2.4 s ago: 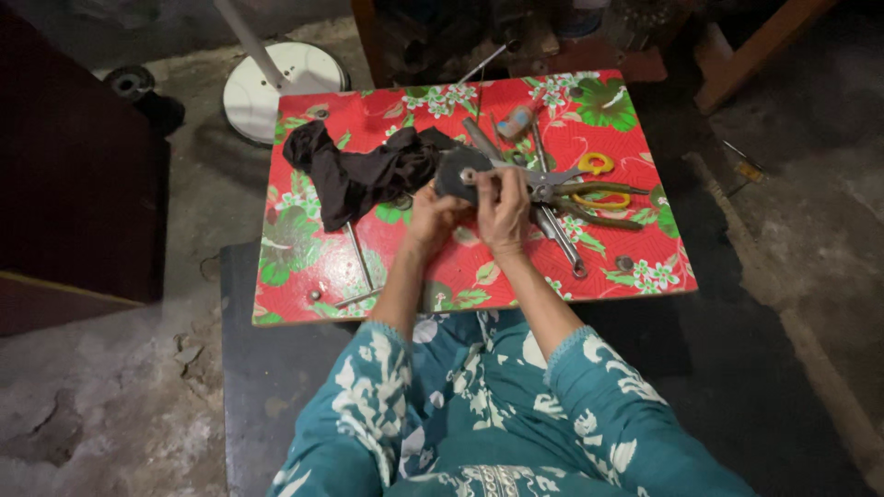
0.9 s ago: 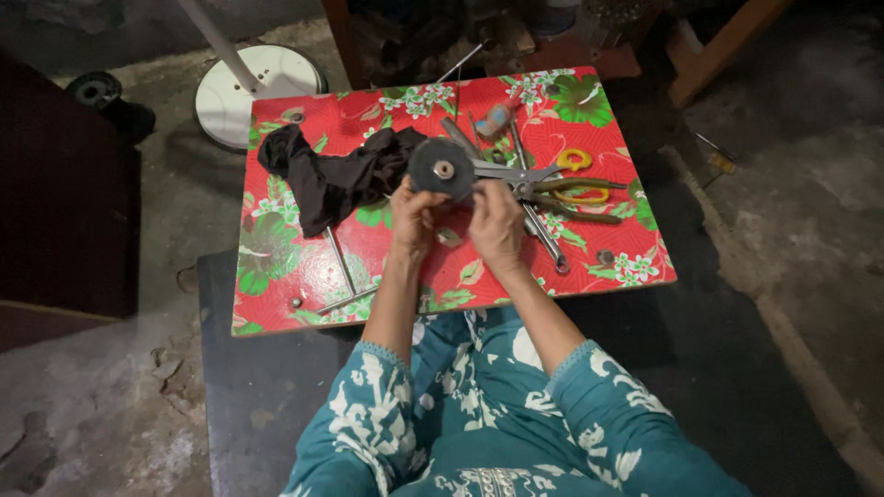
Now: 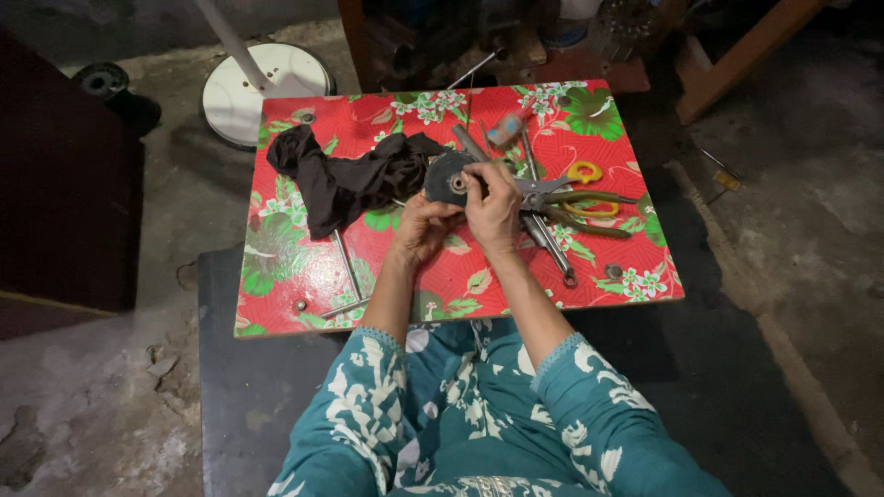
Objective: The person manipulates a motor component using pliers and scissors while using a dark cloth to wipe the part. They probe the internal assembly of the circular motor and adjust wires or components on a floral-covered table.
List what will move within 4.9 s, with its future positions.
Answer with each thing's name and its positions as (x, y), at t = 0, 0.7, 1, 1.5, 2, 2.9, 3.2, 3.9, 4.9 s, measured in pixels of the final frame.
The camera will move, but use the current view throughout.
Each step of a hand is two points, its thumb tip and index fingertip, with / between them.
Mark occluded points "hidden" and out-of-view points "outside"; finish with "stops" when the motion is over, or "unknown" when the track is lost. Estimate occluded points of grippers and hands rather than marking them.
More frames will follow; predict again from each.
right hand: (470, 176)/(471, 170) (454, 193)/(461, 165) (453, 189)/(456, 169) (467, 191)/(471, 168) (471, 174)/(471, 163) (473, 189)/(475, 166) (465, 185)/(464, 163) (449, 190)/(464, 172) (449, 197)/(470, 177)

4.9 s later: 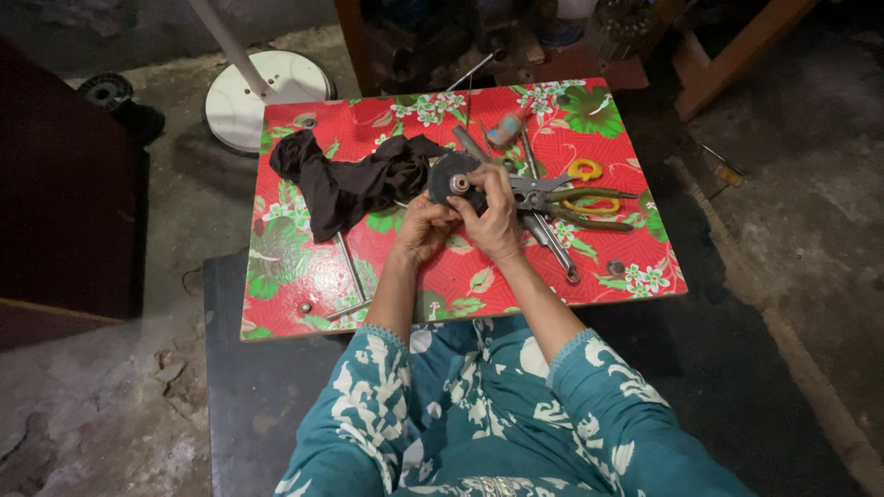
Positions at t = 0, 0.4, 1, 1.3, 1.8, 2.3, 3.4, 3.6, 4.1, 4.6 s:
left hand: (450, 213)/(453, 185) (447, 211)/(450, 186) (445, 212)/(449, 186) (447, 212)/(451, 187) (445, 213)/(450, 185) (445, 212)/(451, 186) (444, 213)/(450, 188) (442, 207)/(449, 186) (434, 185)/(449, 174) (436, 184)/(448, 173)
right hand: (451, 198)/(471, 179) (447, 201)/(474, 184) (446, 199)/(475, 180) (446, 201)/(476, 188) (449, 203)/(471, 184) (449, 202)/(475, 181) (451, 201)/(470, 175) (450, 199)/(474, 184) (438, 216)/(472, 176) (439, 216)/(468, 182)

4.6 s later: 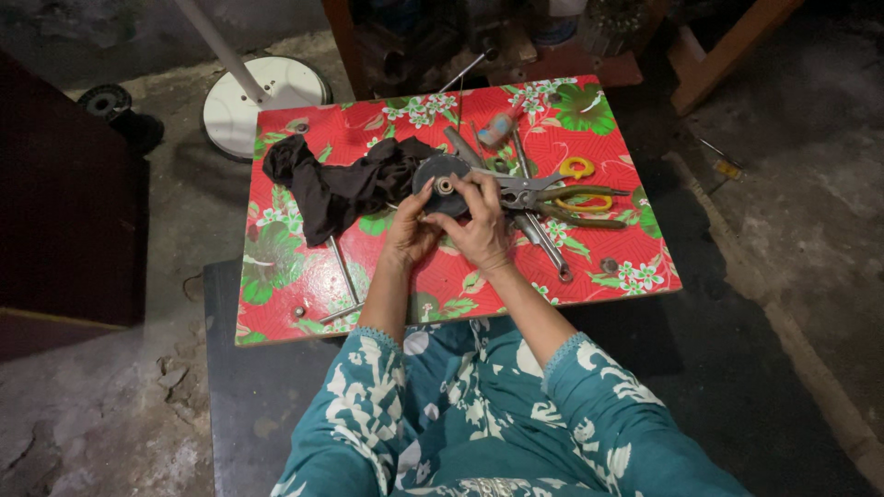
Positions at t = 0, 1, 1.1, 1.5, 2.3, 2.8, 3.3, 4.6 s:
motor part with round black disc: (443, 186) (453, 194) (451, 194) (458, 196) (454, 196) stops
pliers with olive-green handles: (544, 202) (544, 202) (544, 202) (544, 202) (528, 200) (504, 199) (500, 197) (495, 200)
left hand: (426, 187)/(438, 176) (422, 175)/(427, 171) (422, 186)/(421, 172) (452, 211)/(441, 176) (459, 213)/(403, 161) (464, 216)/(398, 162) (465, 217)/(384, 165) (465, 216)/(387, 162)
right hand: (429, 219)/(456, 185) (439, 217)/(476, 171) (438, 218)/(472, 172) (451, 222)/(472, 171) (504, 211)/(513, 178) (472, 200)/(474, 171) (467, 199)/(464, 169) (484, 232)/(499, 172)

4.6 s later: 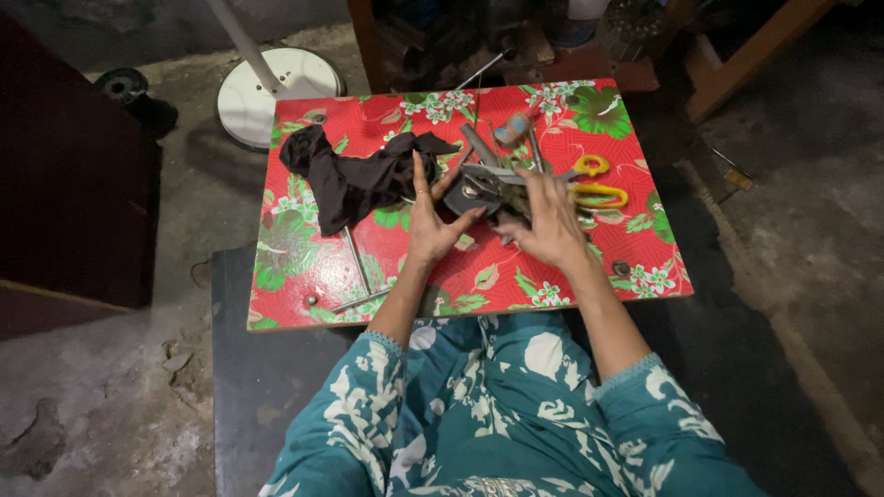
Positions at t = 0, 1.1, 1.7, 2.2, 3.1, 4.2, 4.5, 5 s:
pliers with olive-green handles: (514, 196) (513, 172) (511, 173) (510, 174) (514, 171) (511, 201) (509, 167) (507, 167)
left hand: (482, 211)/(407, 152) (482, 217)/(424, 154) (476, 215)/(428, 158) (477, 221)/(425, 158) (464, 215)/(429, 156) (485, 223)/(443, 164) (464, 218)/(428, 161) (454, 224)/(433, 162)
right hand: (499, 228)/(519, 168) (548, 175)/(534, 160) (546, 200)/(528, 169) (555, 192)/(525, 166) (563, 192)/(539, 169) (523, 234)/(531, 211) (541, 192)/(540, 170) (554, 191)/(525, 151)

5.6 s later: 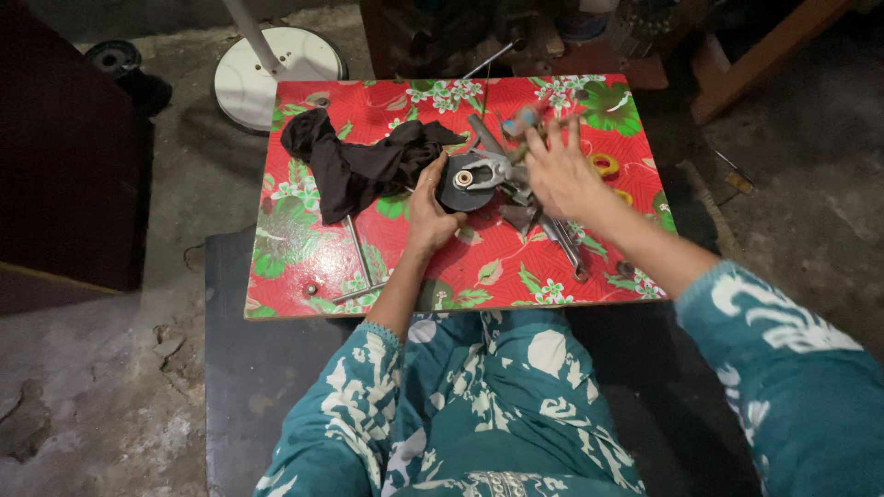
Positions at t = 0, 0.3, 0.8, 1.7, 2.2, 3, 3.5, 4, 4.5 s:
pliers with olive-green handles: (515, 168) (515, 179) (507, 160) (511, 176) (496, 161) (502, 193) (505, 170) (512, 189) (508, 167)
right hand: (541, 187)/(542, 158) (532, 214)/(546, 180) (550, 192)/(541, 153) (538, 223)/(545, 179) (536, 196)/(527, 147) (511, 236)/(526, 195) (532, 213)/(535, 164) (527, 220)/(535, 187) (534, 212)/(541, 167)

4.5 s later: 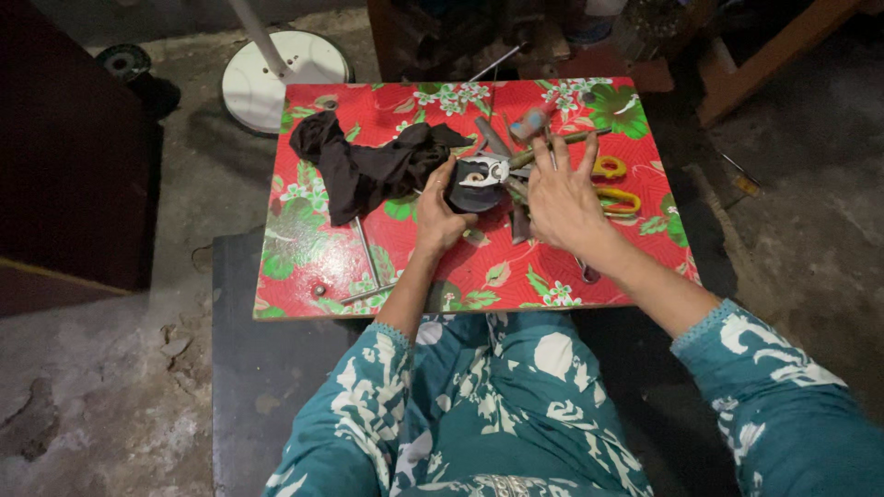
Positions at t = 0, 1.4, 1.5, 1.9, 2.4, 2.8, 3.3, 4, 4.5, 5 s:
pliers with olive-green handles: (519, 171) (524, 181) (520, 182) (535, 175) (550, 160) stops
right hand: (539, 215)/(546, 171) (533, 222)/(547, 186) (537, 223)/(548, 185) (542, 212)/(563, 186) (481, 186)/(484, 161) (478, 187)/(483, 159) (480, 198)/(490, 173) (482, 197)/(497, 170) (479, 199)/(491, 176) (482, 198)/(491, 187)

